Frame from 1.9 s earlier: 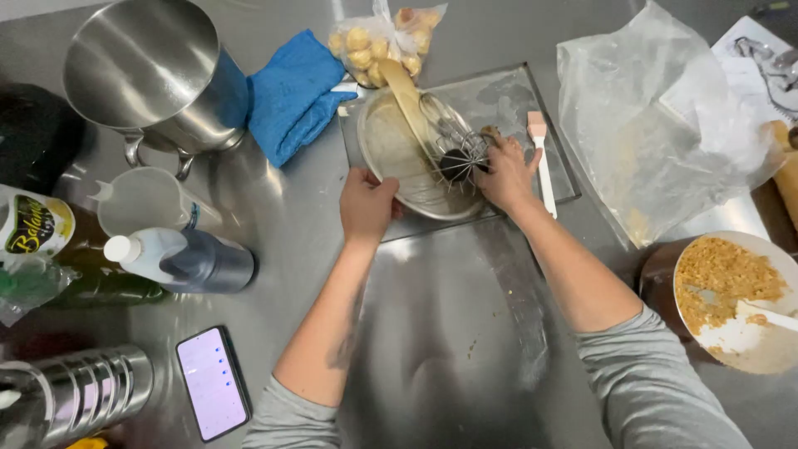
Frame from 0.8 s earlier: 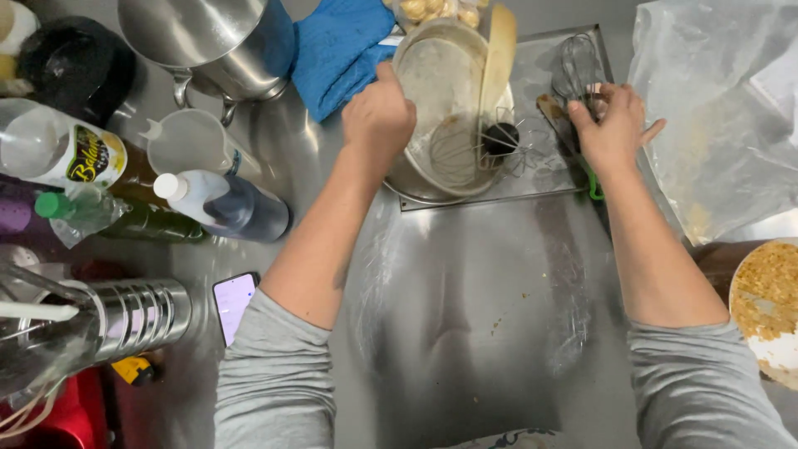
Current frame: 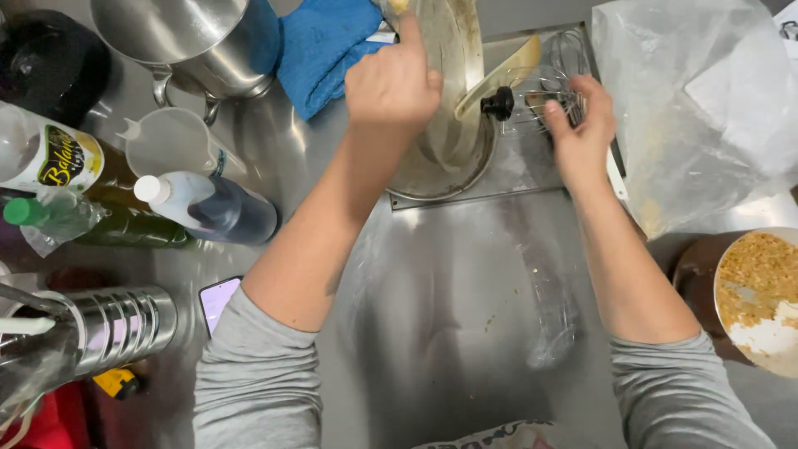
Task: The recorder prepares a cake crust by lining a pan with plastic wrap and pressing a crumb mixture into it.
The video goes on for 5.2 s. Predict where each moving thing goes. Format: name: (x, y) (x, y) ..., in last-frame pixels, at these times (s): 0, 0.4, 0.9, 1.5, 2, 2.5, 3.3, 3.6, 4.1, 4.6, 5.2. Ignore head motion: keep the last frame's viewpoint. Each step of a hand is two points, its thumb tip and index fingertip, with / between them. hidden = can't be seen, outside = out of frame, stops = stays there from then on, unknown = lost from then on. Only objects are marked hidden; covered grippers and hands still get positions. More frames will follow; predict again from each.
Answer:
round metal cake pan: (446, 77) (488, 42) (401, 175) (444, 350) (448, 348) (440, 380) stops
clear plastic sheet: (683, 112) (683, 112) (683, 112) (683, 112) (683, 112) (683, 112) (754, 143) outside outside outside outside
mixer whisk attachment with black hub: (530, 102) (539, 140) stops
left hand: (422, 77)/(403, 24) (432, 85)/(479, 46) (336, 221)/(331, 166) (393, 386)/(368, 359) (403, 375)/(372, 357) (642, 247)/(628, 207) (641, 175)/(639, 170) (652, 202)/(659, 194) (587, 155)/(574, 144) (720, 213)/(709, 174) (569, 271)/(542, 244)
right hand: (554, 106)/(576, 80) (482, 165)/(482, 142) (592, 244)/(593, 230) (611, 263)/(625, 217) (684, 211)/(668, 199) (683, 185)/(684, 183) (766, 127)/(780, 129) outside outside outside outside

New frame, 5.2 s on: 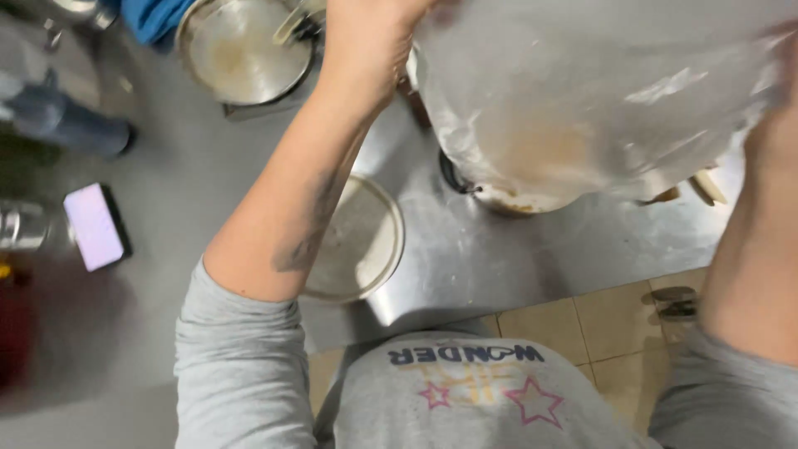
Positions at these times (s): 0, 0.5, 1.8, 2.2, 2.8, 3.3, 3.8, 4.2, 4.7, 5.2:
clear plastic sheet: (586, 100) (401, 210) (406, 203) (411, 208) (417, 184) (329, 237) stops
copper pot with black handles: (517, 181) (517, 181) (517, 181) (517, 181) (517, 181) (540, 156) (528, 157) (521, 173) (436, 176) (410, 161)
white-handled silicone spatula: (675, 122) (675, 122) (675, 122) (675, 122) (675, 122) (568, 152) (589, 106) (552, 79) (429, 121) (371, 145)
golden crumb mixture: (673, 46) (673, 46) (673, 46) (673, 46) (673, 46) (673, 46) (557, 121) (543, 134) (342, 158) (301, 155)
left hand: (433, 16)/outside (294, 223)/(265, 207) (425, 231)/(414, 195) (429, 226)/(422, 188) (424, 255)/(420, 198) (504, 157)/(485, 166) (457, 125)/(475, 116) (434, 127)/(468, 117) (323, 154)/(362, 144) (314, 156)/(345, 142)

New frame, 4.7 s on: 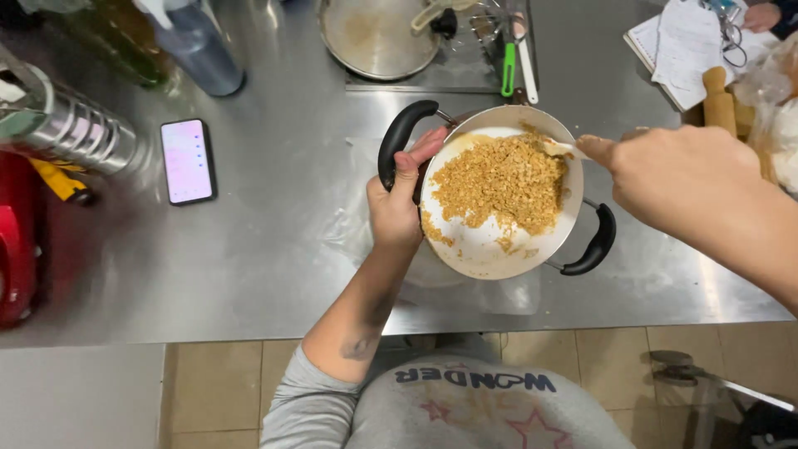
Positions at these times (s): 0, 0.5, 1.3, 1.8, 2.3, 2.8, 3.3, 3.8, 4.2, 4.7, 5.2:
copper pot with black handles: (499, 191) (451, 160) (460, 167) (454, 166) (427, 137) (405, 128) (394, 125) (415, 131) (420, 138) (429, 136) (424, 130)
white-handled silicone spatula: (567, 150) (497, 164) (461, 143) (506, 96) (506, 138) (494, 119) (481, 167) (485, 124) (501, 94) (506, 110) (508, 108)
golden crumb mixture: (501, 182) (443, 166) (446, 183) (448, 176) (418, 147) (397, 139) (382, 142) (397, 149) (402, 157) (411, 166) (413, 166)
left hand: (403, 149)/(441, 144) (386, 146)/(417, 136) (369, 144)/(407, 139) (379, 126)/(415, 122) (370, 139)/(393, 119) (369, 147)/(392, 126) (361, 152)/(380, 126) (342, 152)/(375, 130) (348, 160)/(384, 141) (368, 158)/(401, 139) (389, 165)/(420, 148)
right hand: (648, 170)/(580, 137) (583, 207)/(534, 165) (540, 183)/(488, 147) (549, 111)/(496, 90) (569, 184)/(527, 137) (578, 160)/(529, 117) (559, 197)/(506, 157) (575, 156)/(521, 124) (593, 124)/(531, 91) (607, 144)/(540, 113) (583, 137)/(529, 108)

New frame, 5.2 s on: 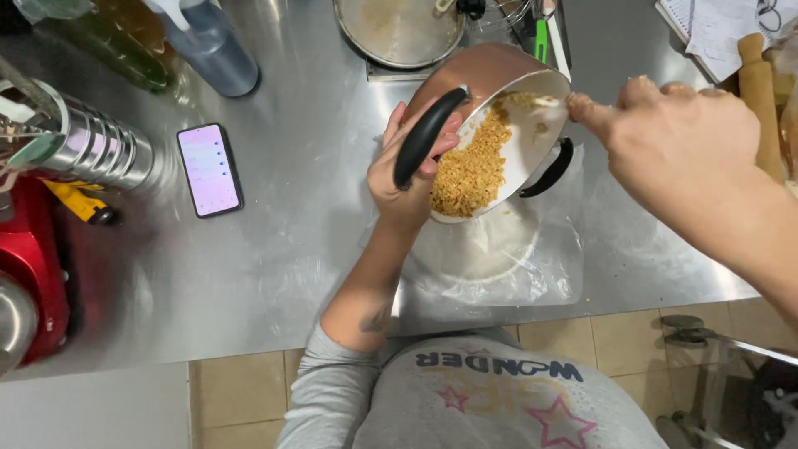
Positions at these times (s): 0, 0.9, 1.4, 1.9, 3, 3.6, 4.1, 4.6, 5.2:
copper pot with black handles: (489, 131) (481, 133) (497, 130) (503, 139) (510, 137) (520, 127) (502, 150) (470, 167) (468, 168)
white-handled silicone spatula: (546, 101) (521, 123) (480, 153) (478, 151) (468, 167) (502, 169) (556, 178) (544, 163) (547, 163)
golden crumb mixture: (471, 168) (465, 175) (473, 182) (480, 189) (468, 198) (500, 186) (487, 195) (470, 210) (468, 199)
left hand: (429, 165)/(455, 145) (427, 170)/(448, 149) (403, 161)/(426, 137) (373, 151)/(409, 130) (433, 168)/(448, 144) (473, 210)/(476, 157) (418, 184)/(442, 157) (393, 164)/(404, 174) (413, 194)/(390, 233)
right hand: (622, 128)/(563, 99) (598, 149)/(545, 120) (560, 160)/(502, 142) (546, 169)/(509, 147) (513, 177)/(500, 175) (578, 189)/(520, 164) (569, 199)/(594, 182) (549, 191)/(567, 174) (551, 180)/(571, 152)

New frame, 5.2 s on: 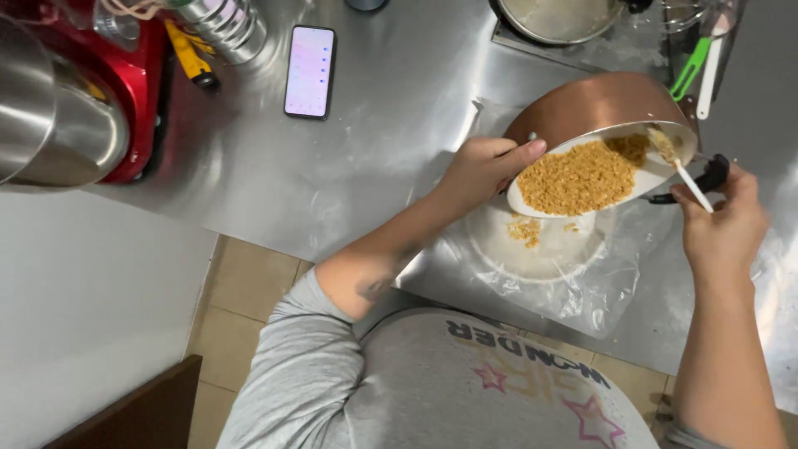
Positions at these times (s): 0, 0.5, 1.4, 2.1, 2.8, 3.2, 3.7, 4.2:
copper pot with black handles: (598, 143) (592, 142) (625, 166) (634, 154) (656, 151) (675, 155) (689, 153) (709, 131)
white-handled silicone spatula: (681, 171) (641, 199) (640, 213) (640, 212) (641, 210) (605, 206) (659, 215) (600, 207)
golden crumb mixture: (580, 177) (586, 176) (593, 215) (581, 219) stops
left hand: (542, 145)/(499, 177) (527, 172)/(501, 199) (538, 205)/(513, 220) (547, 197)/(523, 210) (550, 191)/(522, 208) (554, 182)/(520, 199) (568, 172)/(539, 187) (583, 165)/(555, 184)
right hand: (676, 191)/(717, 168) (655, 250)/(660, 220) (648, 235)/(632, 212) (660, 242)/(656, 209) (648, 224)/(646, 197) (609, 223)/(615, 195) (671, 252)/(670, 225) (597, 235)/(613, 204)

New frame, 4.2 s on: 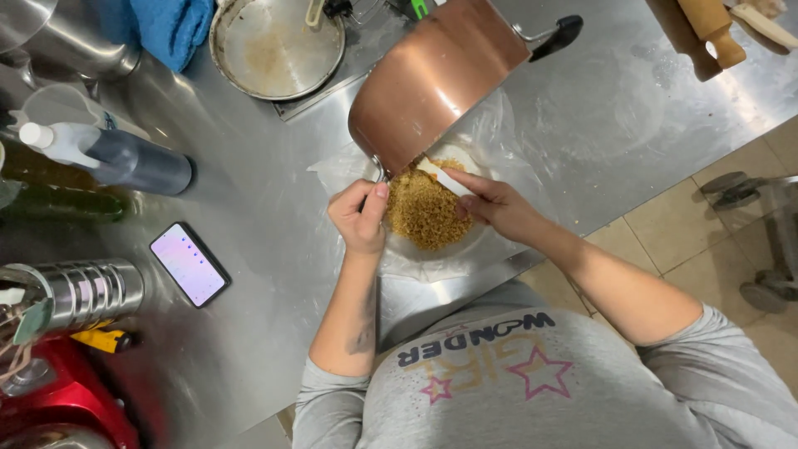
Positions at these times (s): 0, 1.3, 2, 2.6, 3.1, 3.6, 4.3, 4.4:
copper pot with black handles: (436, 85) (355, 97) (382, 102) (365, 101) (353, 102) stops
white-handled silicone spatula: (445, 180) (467, 188) (445, 173) (447, 169) (450, 179) (474, 190) (440, 170) (430, 174)
left hand: (382, 184)/(383, 209) (329, 182)/(339, 212) (339, 178)/(350, 210) (327, 180)/(340, 213) stops
right hand: (464, 199)/(451, 170) (529, 212)/(501, 193) (493, 207)/(474, 187) (496, 201)/(475, 182) (487, 208)/(472, 182) (514, 221)/(500, 203) (472, 198)/(459, 178) (466, 207)/(454, 187)

